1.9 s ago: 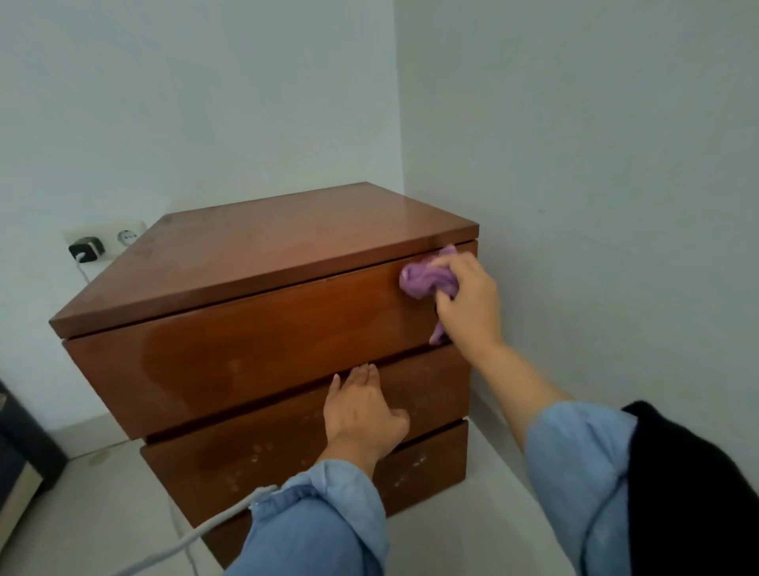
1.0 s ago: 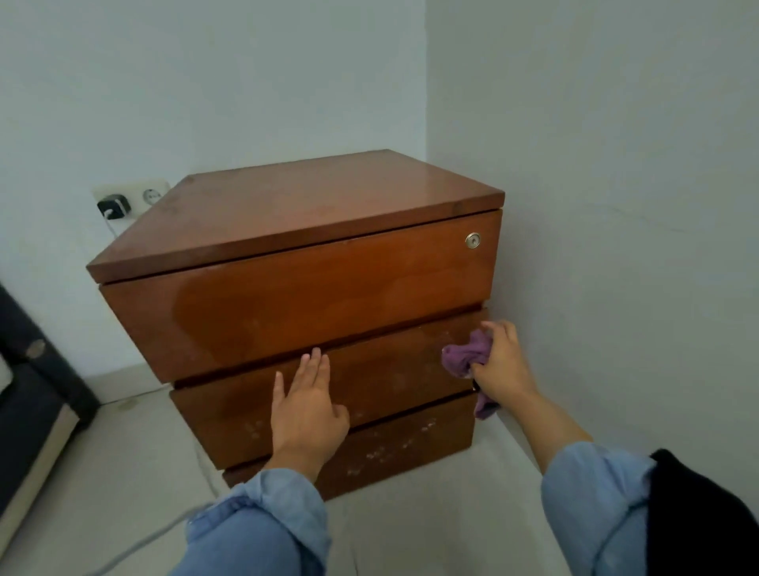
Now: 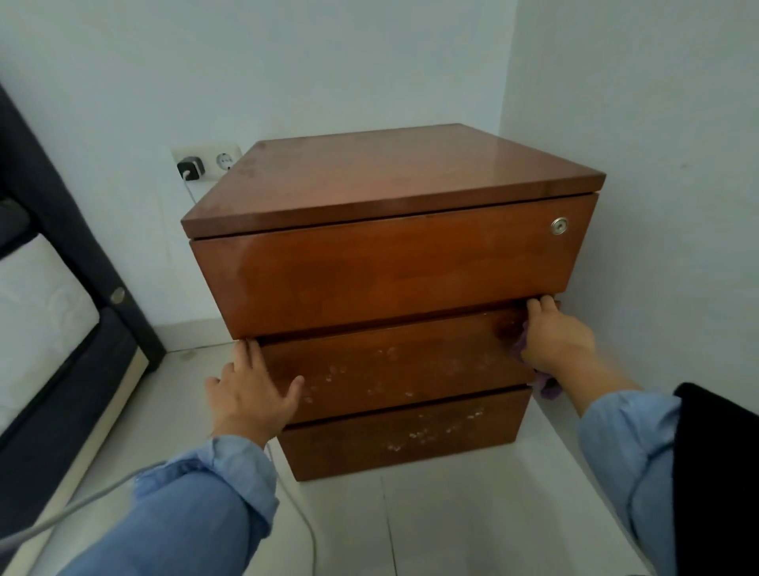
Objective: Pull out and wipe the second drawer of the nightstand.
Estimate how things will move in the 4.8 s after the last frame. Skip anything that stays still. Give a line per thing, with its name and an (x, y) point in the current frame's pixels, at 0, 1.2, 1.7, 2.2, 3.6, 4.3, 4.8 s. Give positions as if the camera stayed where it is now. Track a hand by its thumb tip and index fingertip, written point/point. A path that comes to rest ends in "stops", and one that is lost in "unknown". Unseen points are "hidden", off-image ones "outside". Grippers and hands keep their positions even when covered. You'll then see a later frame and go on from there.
purple rag: (527, 347) (553, 373) (582, 320) (474, 351) (237, 401) (537, 392) (509, 346)
brown wooden drawer: (400, 363) (407, 416) (418, 429) (416, 432) (380, 454) (403, 456) (396, 395)
left hand: (303, 369)/(254, 333) (286, 377)/(250, 367) (403, 395)/(360, 342) (405, 408)/(360, 345) (220, 416)/(244, 400) (308, 413)/(268, 388) (323, 390)/(281, 358)
right hand: (524, 342)/(532, 308) (551, 355)/(555, 333) (595, 318)/(592, 293) (491, 372)/(469, 329) (250, 418)/(224, 380) (538, 384)/(541, 363) (506, 353)/(530, 321)

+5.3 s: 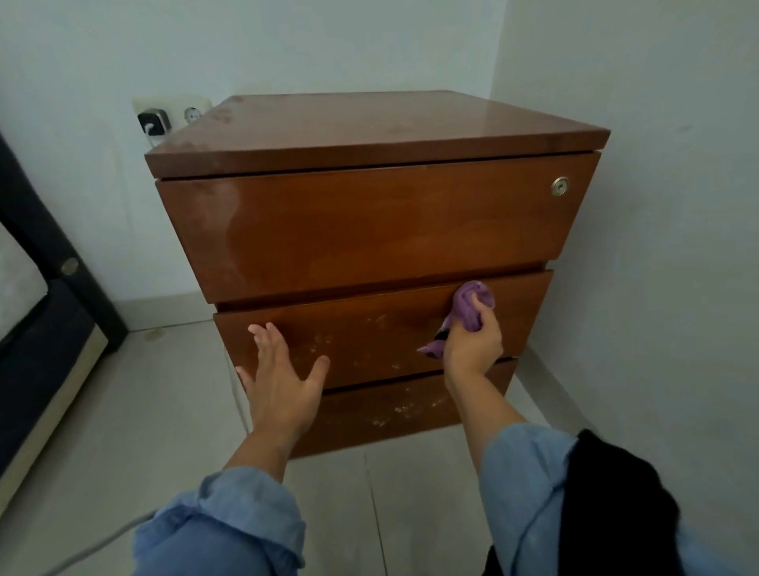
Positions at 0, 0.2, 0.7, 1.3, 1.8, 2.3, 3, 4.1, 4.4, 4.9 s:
purple rag: (464, 310) (424, 321) (356, 333) (541, 328) (466, 333) (497, 344) (384, 352) (418, 312) (272, 328) (354, 352)
left hand: (322, 351)/(268, 318) (319, 348)/(268, 318) (277, 345)/(251, 318) (383, 396)/(395, 363) (357, 367)/(370, 345) (352, 396)/(387, 370) (306, 392)/(348, 359) (223, 370)/(232, 350) (196, 370)/(228, 353) (231, 393)/(248, 374)
right hand: (464, 313)/(469, 296) (420, 329)/(425, 310) (356, 339)/(355, 319) (549, 327)/(558, 310) (474, 340)/(471, 324) (508, 336)/(503, 328) (429, 346)/(445, 360) (394, 323)/(412, 305) (264, 351)/(255, 321) (356, 360)/(369, 331)

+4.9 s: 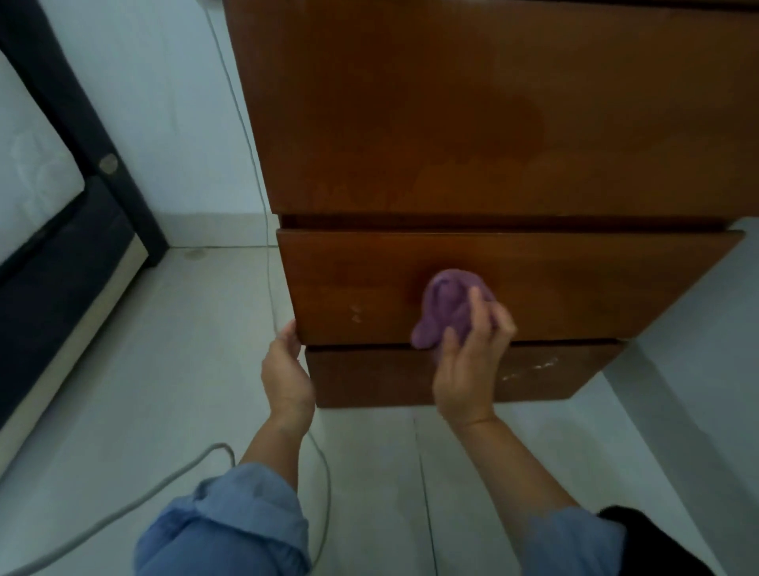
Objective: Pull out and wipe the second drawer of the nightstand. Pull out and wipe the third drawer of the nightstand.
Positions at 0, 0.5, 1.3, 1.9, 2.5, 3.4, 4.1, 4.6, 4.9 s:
purple rag: (451, 305) (500, 303) (301, 327) (313, 326) (556, 404) (588, 418) (597, 413) (601, 408) (606, 413)
brown wooden drawer: (427, 375) (427, 375) (427, 375) (427, 375) (427, 375) (464, 372) (463, 371) (462, 380) (466, 389)
left hand: (285, 332)/(305, 312) (282, 336)/(293, 322) (266, 377)/(288, 356) (274, 358)/(289, 343) (334, 385)/(317, 349) (327, 345)/(311, 351) (312, 349)/(309, 343) (314, 348)/(312, 347) (319, 350)/(312, 352)
right hand: (452, 316)/(475, 280) (484, 313)/(511, 292) (321, 360)/(294, 311) (340, 344)/(308, 324) (560, 388)/(531, 343) (584, 377)/(605, 352) (594, 366)/(611, 353) (593, 358)/(611, 349) (598, 360)/(615, 351)

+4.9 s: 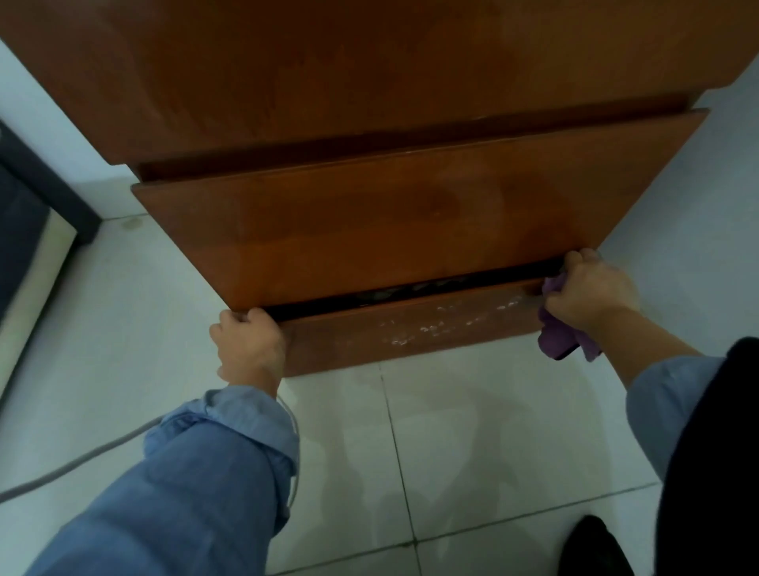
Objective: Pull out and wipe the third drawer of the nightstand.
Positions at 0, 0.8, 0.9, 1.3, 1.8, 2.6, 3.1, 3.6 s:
purple rag: (561, 331) (608, 337) (622, 339) (589, 330) (562, 286) (469, 300) (333, 328) (244, 357)
brown wooden drawer: (410, 329) (429, 344) (434, 345) (437, 342) (432, 342) (413, 352) (398, 359) (382, 383)
left hand: (250, 311)/(248, 313) (364, 344)/(332, 324) (384, 339)/(356, 309) (417, 362)/(376, 300) (416, 375)/(373, 299) (303, 373)/(254, 332) (243, 344)/(264, 333) (211, 366)/(225, 364)
right hand: (551, 278)/(570, 267) (637, 324)/(589, 301) (637, 329)/(606, 315) (628, 312)/(566, 291) (555, 317)/(567, 271) (458, 326)/(472, 284) (330, 364)/(337, 312) (263, 385)/(237, 339)

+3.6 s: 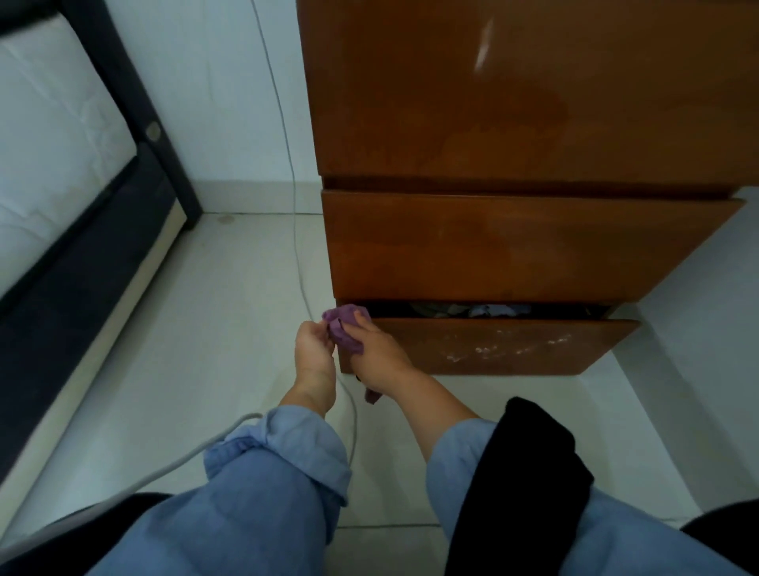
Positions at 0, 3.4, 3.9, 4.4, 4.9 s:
purple rag: (344, 328) (490, 340) (477, 320) (437, 352) (409, 324)
brown wooden drawer: (478, 346) (458, 322) (458, 321) (473, 324) (473, 324)
left hand: (323, 327)/(339, 325) (340, 295)/(336, 293) (336, 301)/(345, 298) (344, 313)/(357, 308) (342, 316)/(348, 317)
right hand: (356, 351)/(339, 313) (495, 338)/(512, 340) (481, 322)/(517, 327) (418, 327)/(445, 357) (419, 315)/(436, 317)

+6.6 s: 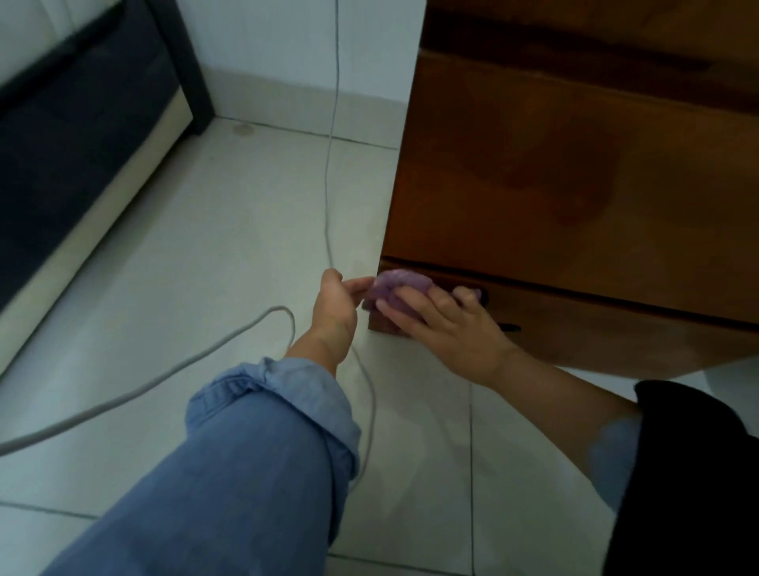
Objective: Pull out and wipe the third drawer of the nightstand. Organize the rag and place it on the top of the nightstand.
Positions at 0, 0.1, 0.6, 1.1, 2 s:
purple rag: (401, 287) (399, 284) (418, 339) (607, 348) hidden
left hand: (338, 274)/(379, 278) (336, 278)/(377, 278) (361, 303)/(377, 304) (582, 307)/(565, 301) unknown
right hand: (428, 319)/(389, 294) (418, 309)/(384, 286) (449, 368)/(410, 351) (587, 395)/(689, 285) unknown

